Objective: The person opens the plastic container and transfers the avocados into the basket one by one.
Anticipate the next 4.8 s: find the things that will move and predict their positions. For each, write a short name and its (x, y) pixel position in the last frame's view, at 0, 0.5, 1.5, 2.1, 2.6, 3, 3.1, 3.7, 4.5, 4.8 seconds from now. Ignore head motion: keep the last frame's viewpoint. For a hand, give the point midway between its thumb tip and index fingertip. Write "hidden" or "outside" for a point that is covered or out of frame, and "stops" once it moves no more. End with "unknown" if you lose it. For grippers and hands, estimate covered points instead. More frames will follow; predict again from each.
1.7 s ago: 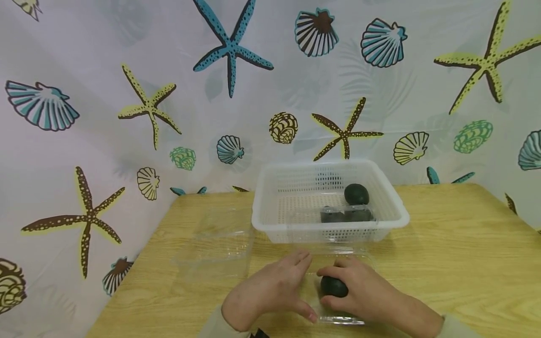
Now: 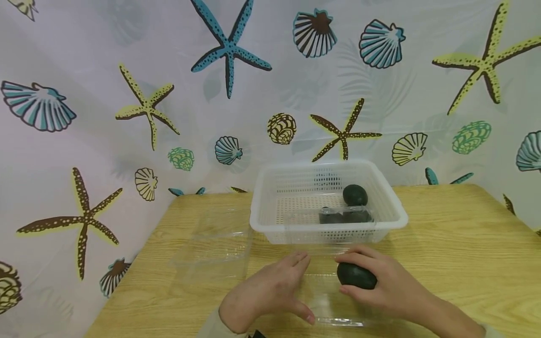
dark green avocado: (357, 276) (368, 273) (396, 261) (401, 236) (401, 223) (398, 211) (397, 209) (384, 203) (382, 213) (361, 217)
right hand: (335, 269) (344, 266) (370, 252) (377, 228) (382, 214) (389, 201) (388, 199) (375, 201) (373, 208) (374, 210)

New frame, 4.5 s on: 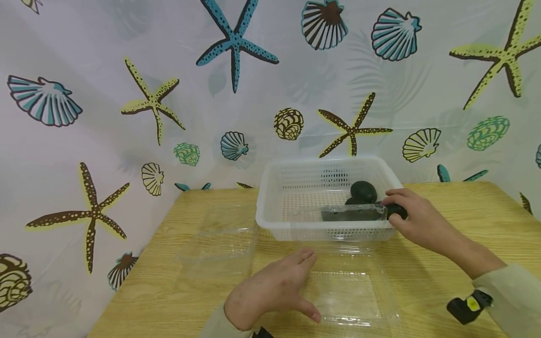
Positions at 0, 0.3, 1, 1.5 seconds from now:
dark green avocado: (392, 212) (370, 217) stops
right hand: (383, 207) (384, 209) (391, 224) (383, 248)

